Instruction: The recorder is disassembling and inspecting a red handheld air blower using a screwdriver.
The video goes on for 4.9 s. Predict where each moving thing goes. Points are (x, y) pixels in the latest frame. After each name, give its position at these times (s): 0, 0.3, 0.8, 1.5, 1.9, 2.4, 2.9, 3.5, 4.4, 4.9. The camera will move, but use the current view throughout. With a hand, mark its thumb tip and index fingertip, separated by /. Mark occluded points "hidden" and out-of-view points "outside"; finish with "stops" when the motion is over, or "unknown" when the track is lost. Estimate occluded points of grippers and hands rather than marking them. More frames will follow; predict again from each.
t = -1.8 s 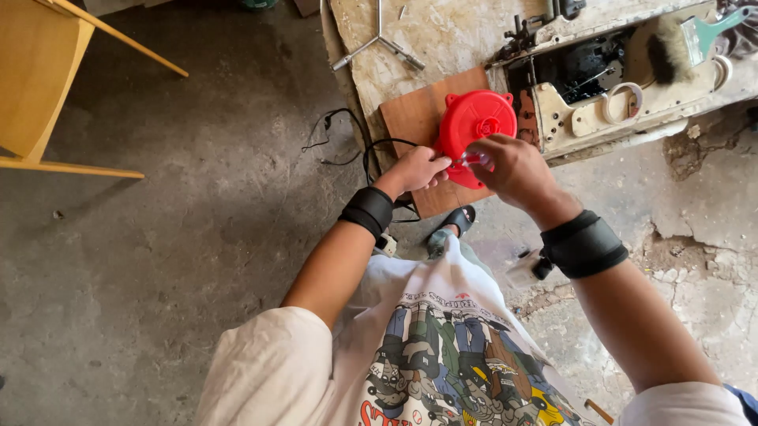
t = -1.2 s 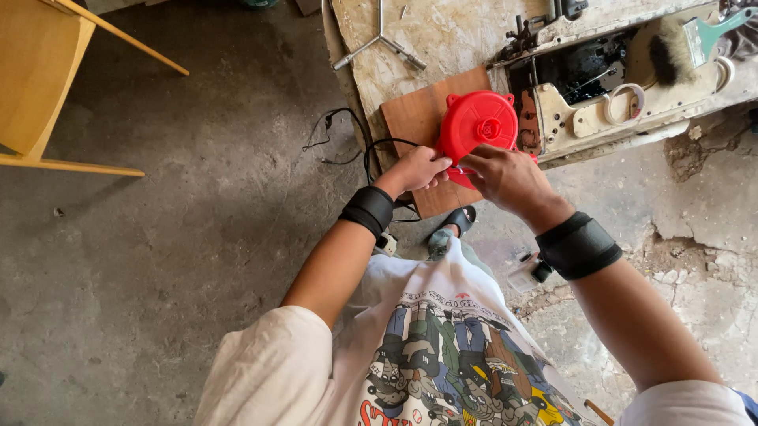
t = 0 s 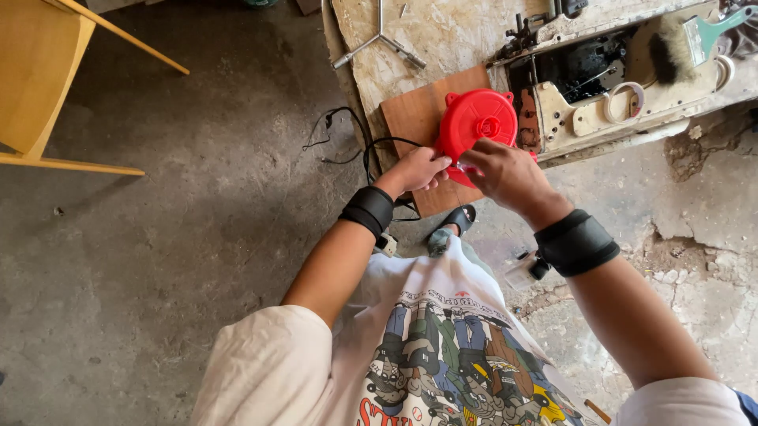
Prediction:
right hand: (467, 173)/(464, 161) (455, 171)/(470, 164) (471, 172)/(468, 158) (465, 179)/(460, 166) (473, 170)/(475, 153) (471, 180)/(462, 162) (464, 164)/(484, 166) (467, 173)/(465, 159) (468, 161)/(481, 156) (464, 172)/(464, 160)

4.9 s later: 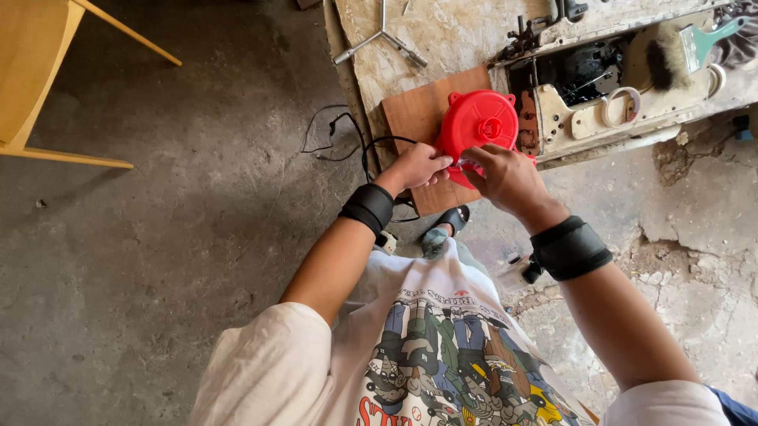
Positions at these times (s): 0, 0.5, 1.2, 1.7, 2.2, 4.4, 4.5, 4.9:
red handheld air blower: (480, 131) (477, 131) (482, 135) (483, 136) (485, 133) hidden hidden (585, 161)
small screwdriver with clear purple handle: (469, 164) (456, 163) (455, 165) hidden hidden (692, 142) (696, 149) (702, 156)
right hand: (465, 171)/(465, 159) (469, 176)/(457, 161) (454, 173)/(465, 162) (454, 176)/(461, 161) (460, 175)/(460, 162) (691, 155)/(698, 126) (689, 160)/(697, 130) (696, 166)/(694, 136)

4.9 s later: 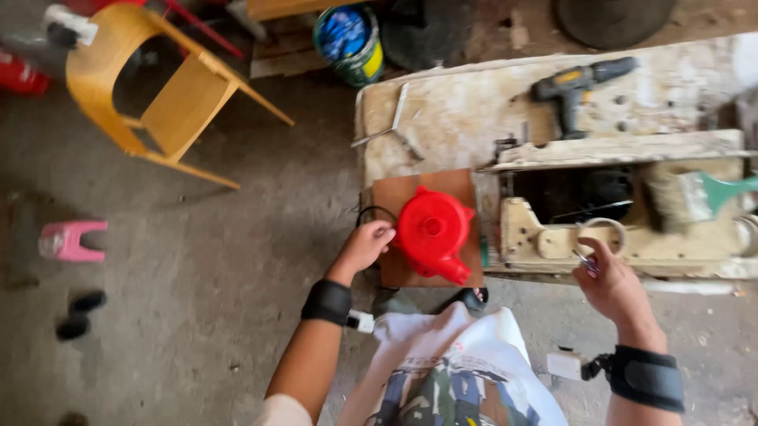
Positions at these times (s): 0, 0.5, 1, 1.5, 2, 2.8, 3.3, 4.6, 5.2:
small screwdriver with clear purple handle: (587, 262) (524, 298) (477, 295) (479, 295) (506, 337) (501, 279) (500, 301) (429, 181) (430, 185)
left hand: (392, 233)/(393, 232) (377, 192)/(381, 197) (378, 186)/(382, 192) (383, 183)/(382, 182) (419, 148)/(416, 141) (418, 154)/(419, 151) (443, 174)/(444, 171) (430, 185)/(440, 181) (431, 188)/(441, 182)
right hand: (578, 269)/(584, 242) (514, 303)/(525, 275) (467, 300)/(476, 271) (467, 302)/(479, 274) (495, 337)/(515, 317) (489, 280)/(502, 269) (489, 300)/(501, 288) (429, 194)/(432, 176) (419, 187)/(442, 191)

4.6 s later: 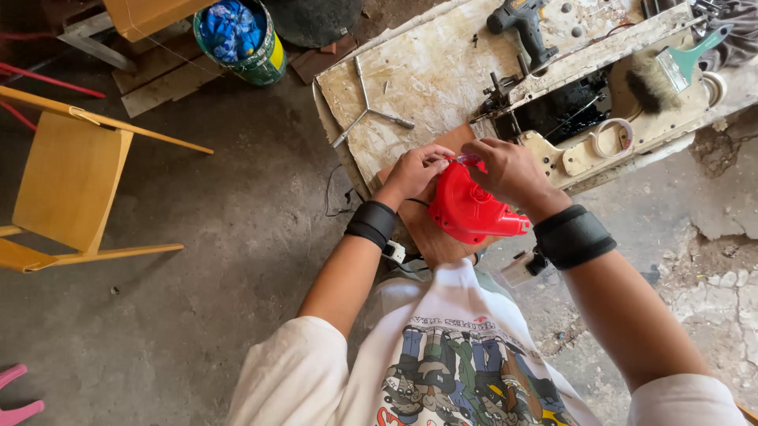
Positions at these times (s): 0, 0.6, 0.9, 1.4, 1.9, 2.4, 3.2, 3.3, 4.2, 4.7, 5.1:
left hand: (444, 163)/(451, 155) (446, 165)/(452, 156) (451, 166)/(451, 158) (450, 165)/(452, 157) (451, 172)/(452, 152) (458, 182)/(454, 160) stops
right hand: (469, 171)/(465, 153) (452, 168)/(473, 163) (445, 153)/(480, 168) (447, 164)/(473, 164) (454, 166)/(472, 154) (469, 162)/(464, 145) (460, 168)/(455, 159) (451, 160)/(473, 161) (463, 166)/(460, 152) (462, 167)/(454, 155) (465, 165)/(452, 156)

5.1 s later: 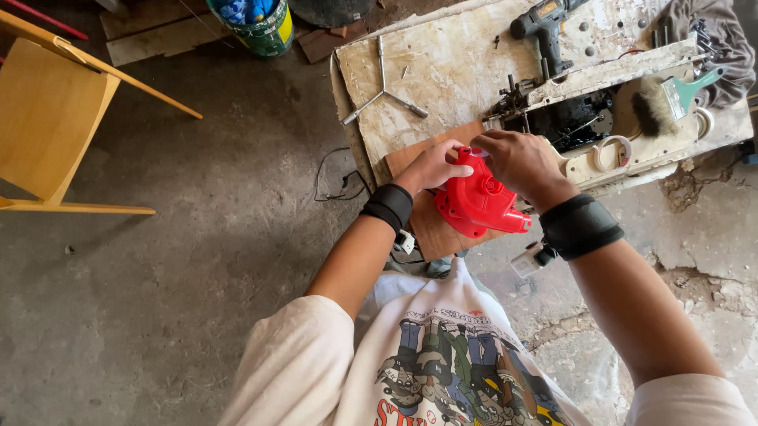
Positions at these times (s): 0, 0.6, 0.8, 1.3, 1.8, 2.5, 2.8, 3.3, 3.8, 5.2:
small screwdriver with clear purple handle: (477, 151) (485, 146) (481, 149) (477, 151) (486, 144) (480, 153) (490, 137) (482, 149) stops
right hand: (485, 157)/(474, 146) (484, 153)/(486, 138) (484, 156)/(481, 143) (482, 160)/(475, 146) (480, 150)/(494, 144) (471, 153)/(490, 158) (484, 143)/(498, 140) (483, 157)/(479, 147) (469, 149)/(489, 152) (474, 148)/(498, 159)

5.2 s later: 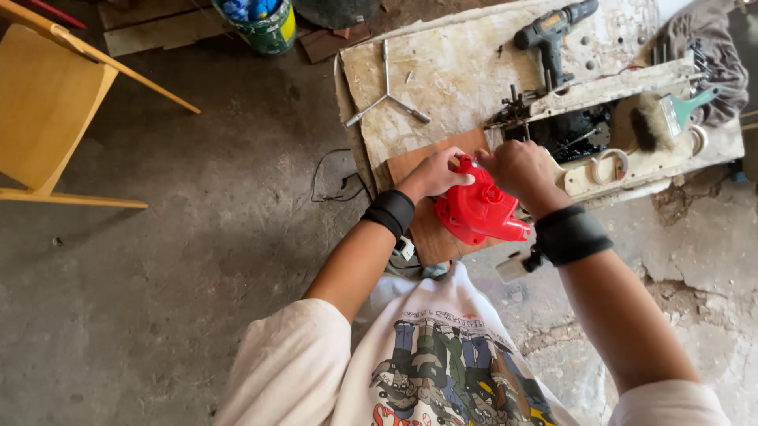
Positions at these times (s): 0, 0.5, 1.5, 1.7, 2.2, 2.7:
right hand: (478, 155)/(500, 167) (482, 162)/(482, 148) (473, 157)/(488, 154) (477, 155)/(495, 154) (481, 162)/(484, 149) (482, 163)/(476, 149)

